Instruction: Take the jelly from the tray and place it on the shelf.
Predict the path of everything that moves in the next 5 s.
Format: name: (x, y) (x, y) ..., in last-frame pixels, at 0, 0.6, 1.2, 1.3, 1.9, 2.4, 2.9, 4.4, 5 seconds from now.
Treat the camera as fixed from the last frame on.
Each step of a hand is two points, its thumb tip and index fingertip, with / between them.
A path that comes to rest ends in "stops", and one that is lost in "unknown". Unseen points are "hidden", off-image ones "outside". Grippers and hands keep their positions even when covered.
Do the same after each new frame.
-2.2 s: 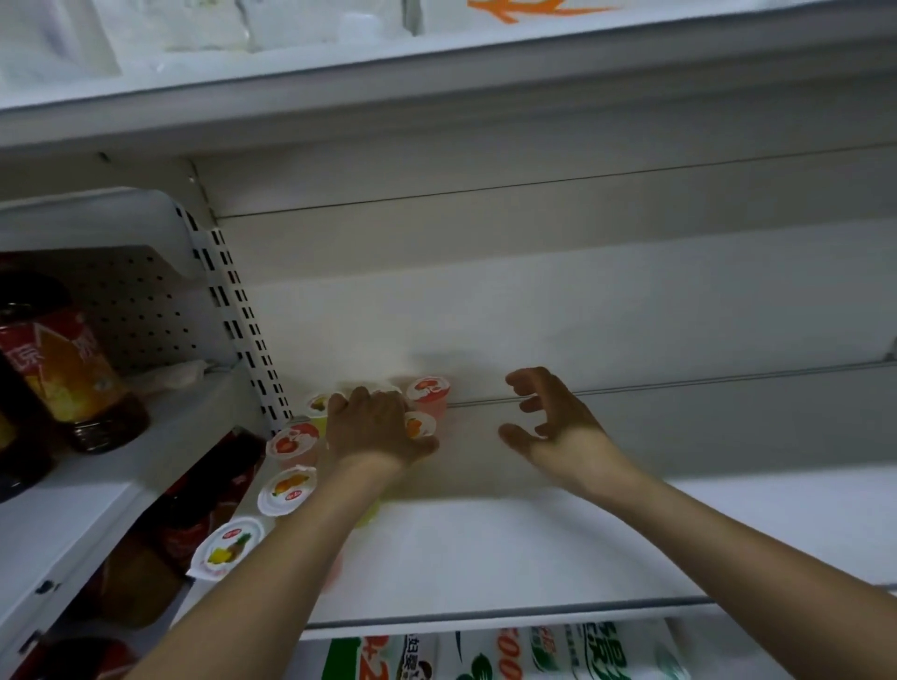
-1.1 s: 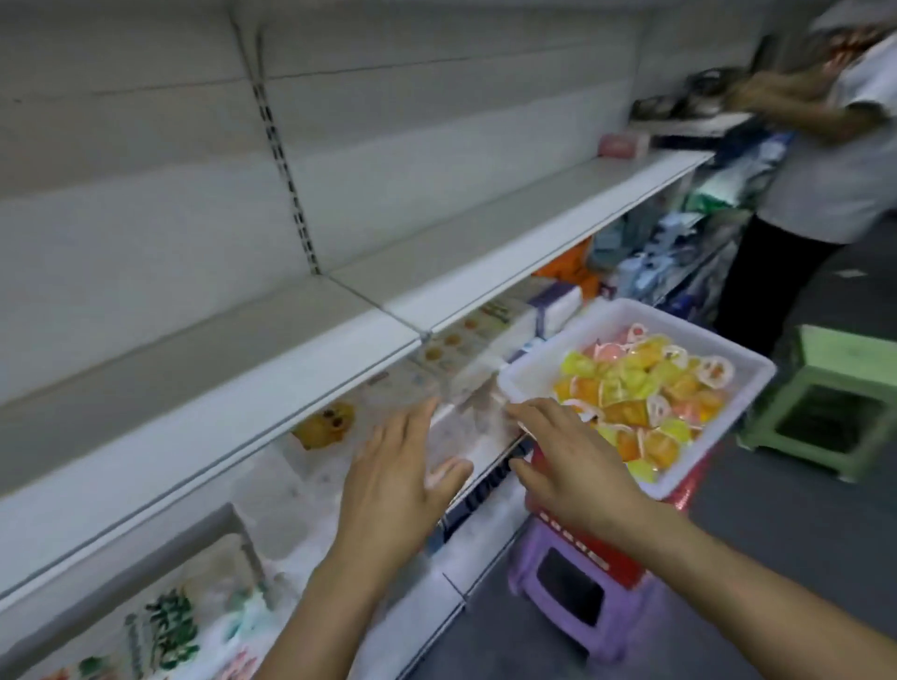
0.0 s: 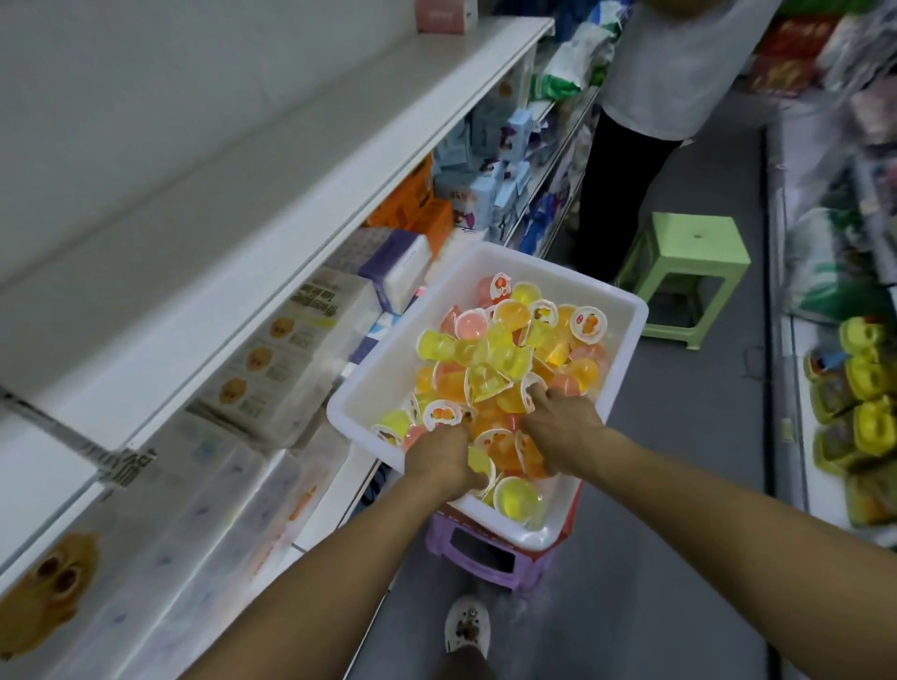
yellow-green jelly cup: (478, 467) (471, 464) (364, 576) (303, 631) hidden hidden hidden hidden hidden
orange jelly cup: (531, 450) (512, 454) (460, 535) (422, 573) hidden hidden hidden hidden hidden
left hand: (489, 480)/(469, 446) (489, 484)/(457, 456) (395, 590)/(358, 548) (340, 641)/(292, 603) unknown
right hand: (534, 446)/(524, 417) (542, 466)/(522, 434) (455, 516)/(451, 498) (413, 557)/(414, 536) unknown

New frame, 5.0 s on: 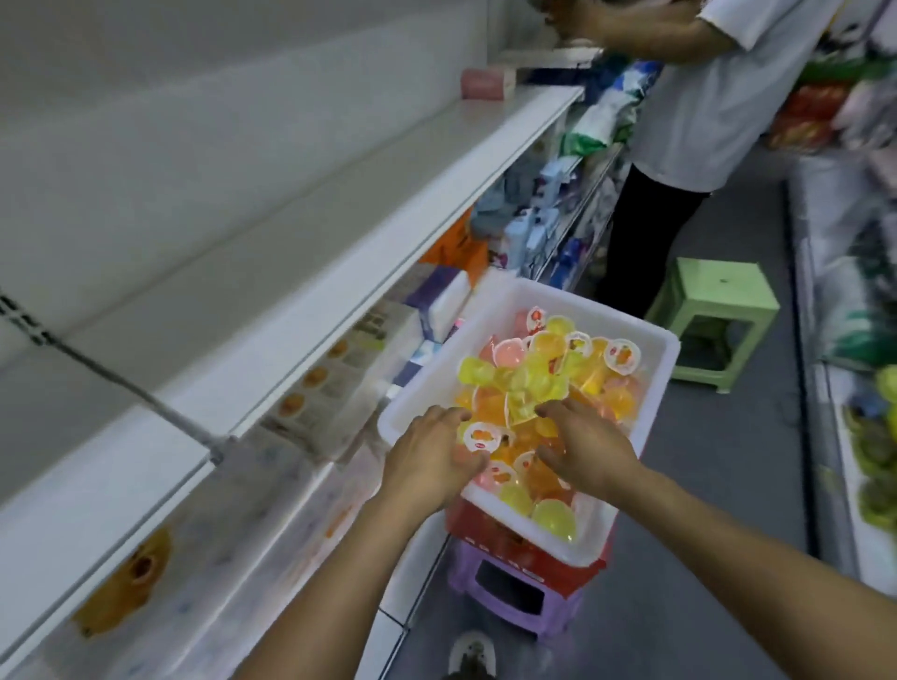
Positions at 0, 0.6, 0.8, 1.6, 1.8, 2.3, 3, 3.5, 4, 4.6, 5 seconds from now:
orange jelly cup: (489, 408) (498, 405) (492, 410) (198, 679) outside hidden hidden hidden hidden hidden hidden
yellow-green jelly cup: (521, 405) (517, 397) (519, 396) (310, 601) outside hidden hidden hidden hidden hidden hidden
left hand: (490, 450)/(472, 407) (504, 412)/(503, 380) (503, 421)/(493, 387) (262, 667)/(192, 623) outside unknown
right hand: (533, 443)/(535, 401) (510, 408)/(527, 374) (511, 406)/(520, 375) (259, 534)/(277, 578) outside unknown

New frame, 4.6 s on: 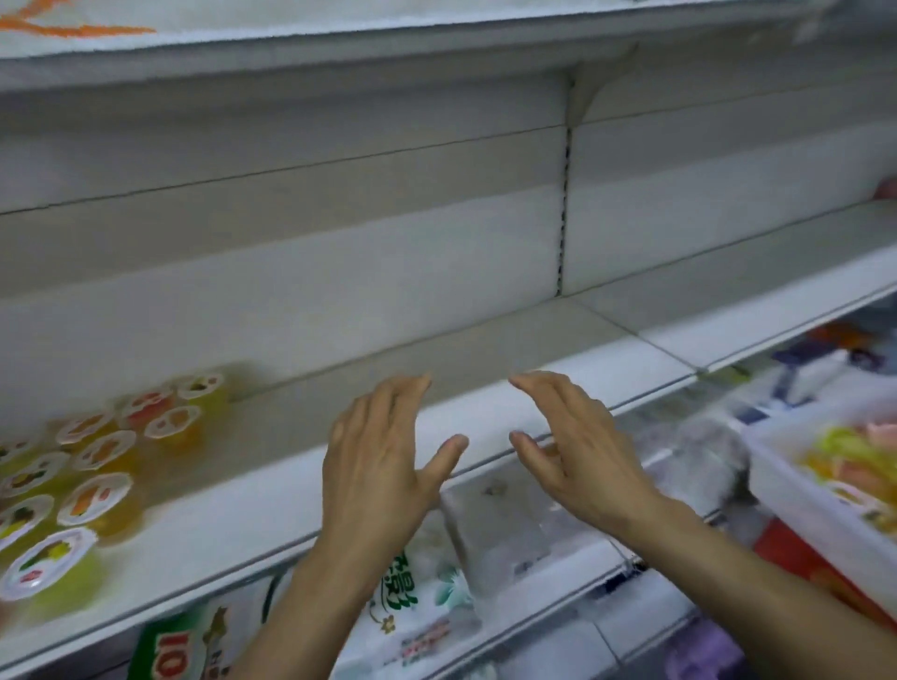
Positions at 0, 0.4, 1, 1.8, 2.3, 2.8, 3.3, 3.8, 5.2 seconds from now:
orange jelly cup: hidden hidden outside outside (865, 501) (580, 522) (152, 577) (38, 549) (179, 528)
yellow-green jelly cup: hidden hidden outside outside outside (653, 495) (256, 480) (198, 462) (205, 463)
left hand: (462, 436)/(426, 384) (842, 517)/(781, 455) outside outside outside/(877, 486) (612, 544)/(584, 504) (188, 590)/(160, 544) (74, 564)/(45, 500) (614, 489)/(564, 416)
right hand: (514, 433)/(510, 384) outside/(886, 501) outside outside outside (648, 503)/(643, 461) (236, 508)/(267, 448) (177, 486)/(214, 436) (638, 484)/(632, 421)

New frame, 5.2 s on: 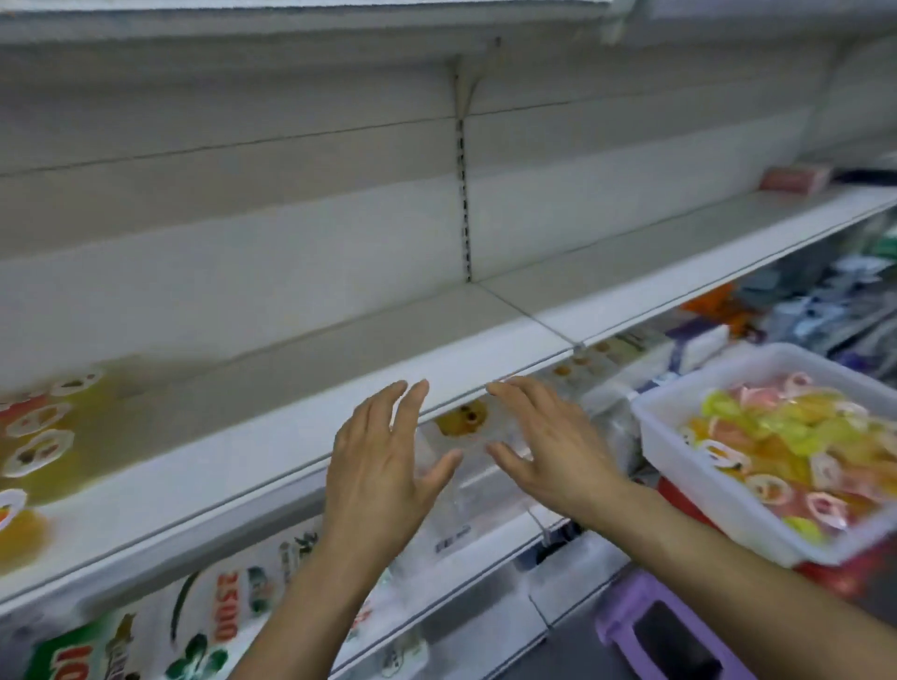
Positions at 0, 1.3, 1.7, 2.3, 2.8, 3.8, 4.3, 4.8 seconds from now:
orange jelly cup: hidden (763, 458) (770, 426) (698, 423) (429, 416) outside (31, 376) (87, 388)
yellow-green jelly cup: hidden (833, 448) (833, 457) (731, 438) (497, 395) (183, 366) stops
left hand: (459, 446)/(423, 385) (757, 470)/(750, 446) (776, 438)/(767, 420) (696, 409)/(685, 422) (463, 404)/(438, 396) outside (135, 380)/(97, 334) (162, 397)/(118, 352)
right hand: (489, 442)/(491, 387) (847, 482)/(840, 461) (822, 468)/(847, 442) (730, 420)/(718, 398) (477, 387)/(473, 369) (154, 380)/(162, 362) (178, 393)/(188, 353) (204, 381)/(208, 343)

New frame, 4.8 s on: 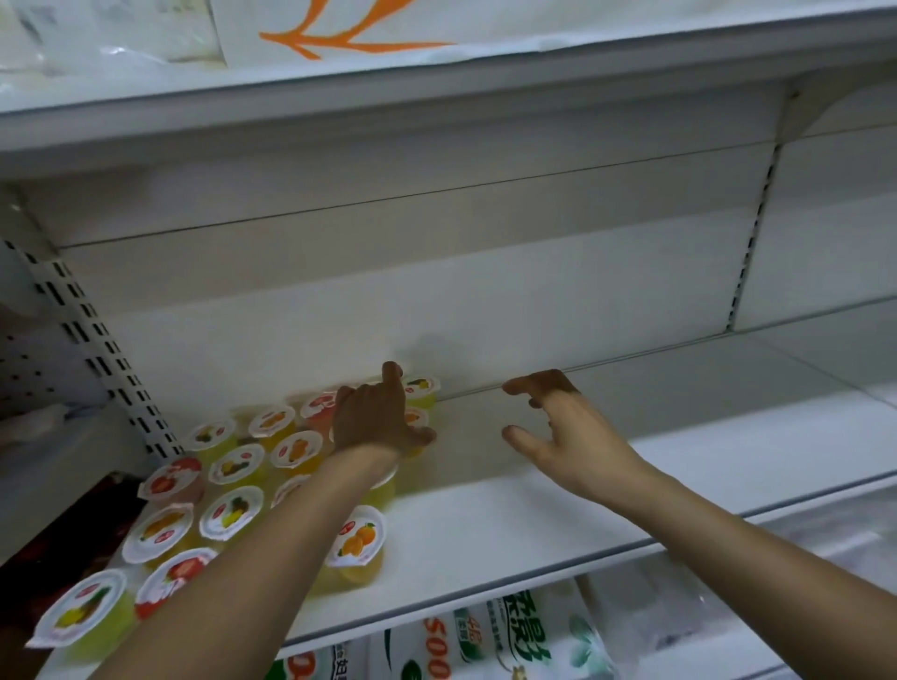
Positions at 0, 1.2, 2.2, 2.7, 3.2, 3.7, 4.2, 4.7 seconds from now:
yellow-green jelly cup: hidden hidden outside outside outside outside (486, 591) (402, 530)
yellow-green jelly cup: hidden hidden outside outside outside outside (513, 502) (447, 477)
left hand: (438, 430)/(397, 377) outside outside outside outside outside/(826, 580) (508, 586)/(452, 524) (439, 528)/(401, 475)
right hand: (504, 426)/(502, 382) outside outside outside outside outside (502, 515)/(483, 464) (427, 494)/(430, 445)

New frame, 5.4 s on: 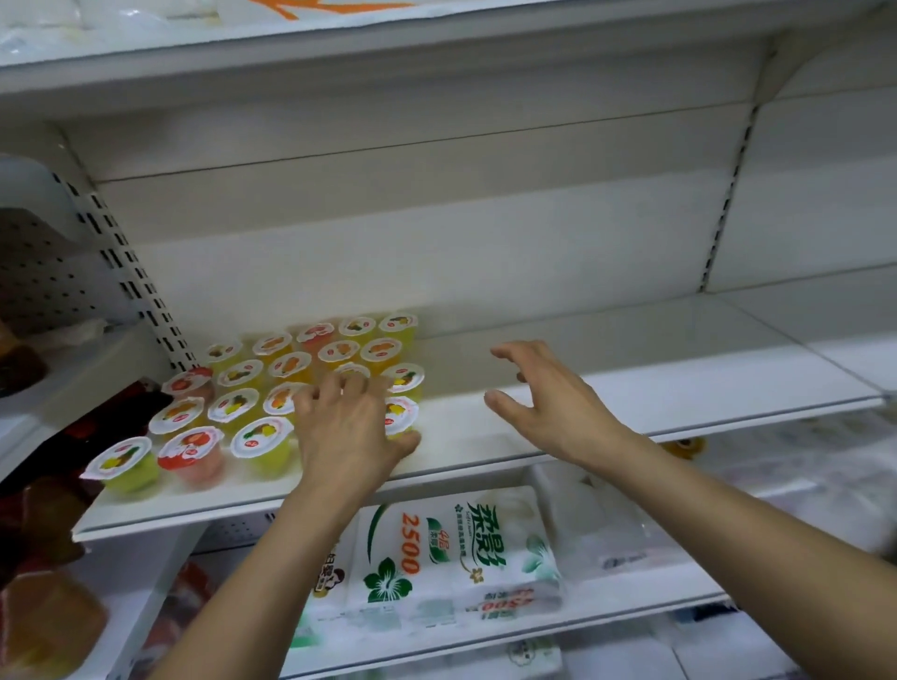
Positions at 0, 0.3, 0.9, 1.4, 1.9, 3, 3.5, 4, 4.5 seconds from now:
pink-red jelly cup: hidden hidden hidden outside outside outside (879, 496) (553, 408) (388, 320)
orange jelly cup: hidden hidden hidden outside outside outside outside (620, 399) (456, 327)
left hand: (421, 421)/(393, 374) (581, 443)/(553, 382) outside outside outside outside outside/(878, 480) (598, 403)/(551, 387) (417, 319)/(390, 297)
right hand: (487, 387)/(491, 342) (619, 424)/(619, 375) outside outside outside outside outside (602, 390)/(604, 394) (440, 342)/(461, 319)

